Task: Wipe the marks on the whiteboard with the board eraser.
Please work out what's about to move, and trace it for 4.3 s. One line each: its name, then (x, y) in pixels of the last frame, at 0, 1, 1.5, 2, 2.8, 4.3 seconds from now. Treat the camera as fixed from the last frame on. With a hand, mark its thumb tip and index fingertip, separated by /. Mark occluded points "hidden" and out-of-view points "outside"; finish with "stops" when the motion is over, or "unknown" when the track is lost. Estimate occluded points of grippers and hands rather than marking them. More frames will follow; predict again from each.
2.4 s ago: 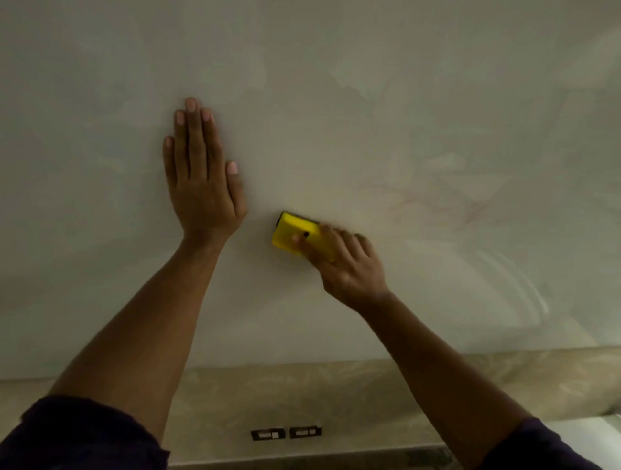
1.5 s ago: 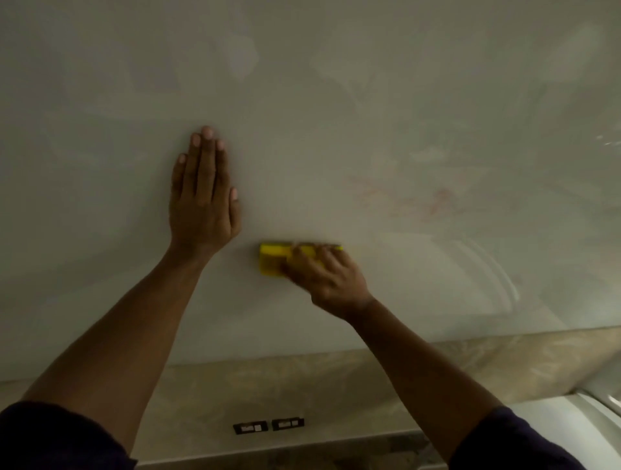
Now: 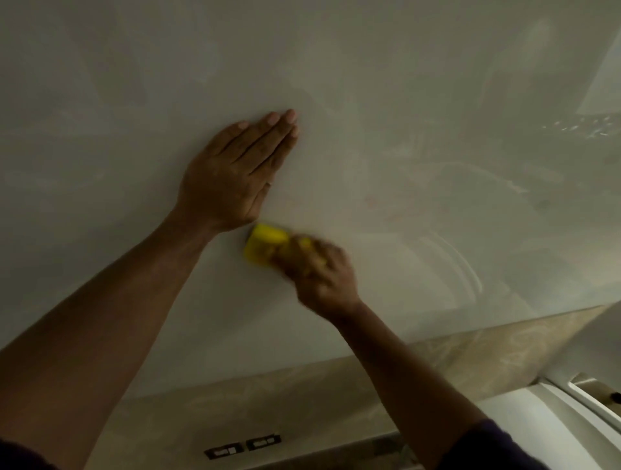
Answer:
yellow board eraser: (281, 249) (246, 268) (331, 224) (406, 202) (375, 231) (484, 206)
left hand: (269, 163)/(290, 117) (236, 136)/(252, 81) (239, 138)/(252, 82) (239, 137)/(249, 83) (255, 142)/(252, 80) (383, 131)/(416, 82)
right hand: (293, 260)/(276, 248) (260, 279)/(232, 270) (305, 256)/(306, 234) (374, 215)/(398, 206) (364, 249)/(372, 226) (454, 219)/(485, 205)

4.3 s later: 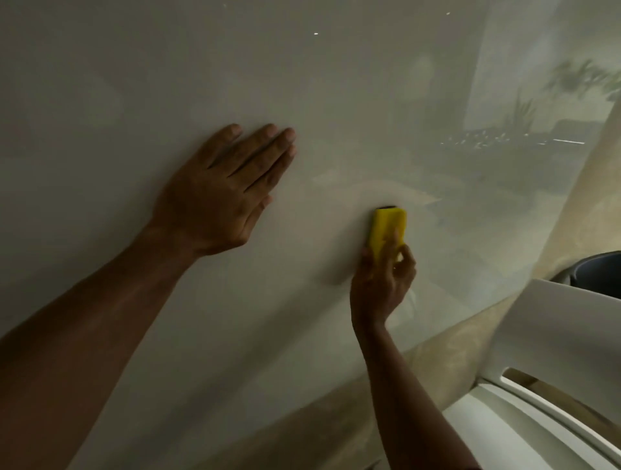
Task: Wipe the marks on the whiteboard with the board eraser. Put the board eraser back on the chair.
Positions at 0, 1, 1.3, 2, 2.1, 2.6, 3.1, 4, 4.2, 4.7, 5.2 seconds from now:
yellow board eraser: (387, 237) (331, 250) (346, 216) (368, 128) (360, 163) (184, 334) (280, 231) (278, 201) (220, 255) (162, 416) (300, 466)
left hand: (265, 184)/(286, 135) (229, 128)/(238, 58) (229, 128)/(239, 57) (222, 123)/(239, 53) (224, 126)/(238, 56) (150, 195)/(172, 144) (83, 211)/(93, 151) (51, 240)/(53, 181) (31, 262)/(34, 203) (91, 413)/(97, 371) outside/(283, 444)
right hand: (364, 253)/(388, 236) (350, 255)/(357, 228) (330, 238)/(349, 208) (357, 165)/(374, 135) (345, 191)/(365, 158) (212, 352)/(188, 332) (263, 256)/(276, 227) (261, 228)/(274, 198) (223, 281)/(214, 255) (177, 417)/(153, 413) outside/(303, 435)

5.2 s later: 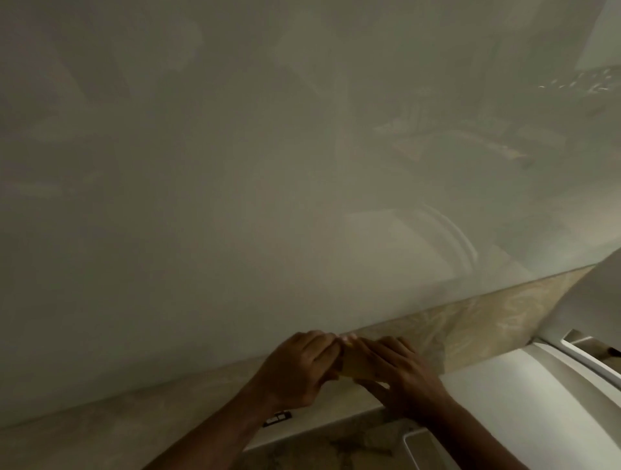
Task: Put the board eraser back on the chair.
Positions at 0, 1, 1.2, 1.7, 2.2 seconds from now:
yellow board eraser: (354, 360) (534, 450) (544, 454) (554, 440) (559, 439)
left hand: (339, 375)/(340, 344) (488, 450)/(533, 435) (503, 451)/(545, 440) (535, 438)/(550, 419) (541, 445)/(547, 416)
right hand: (361, 378)/(359, 338) outside/(558, 461) outside/(572, 462) outside/(575, 441) (559, 463)/(580, 445)

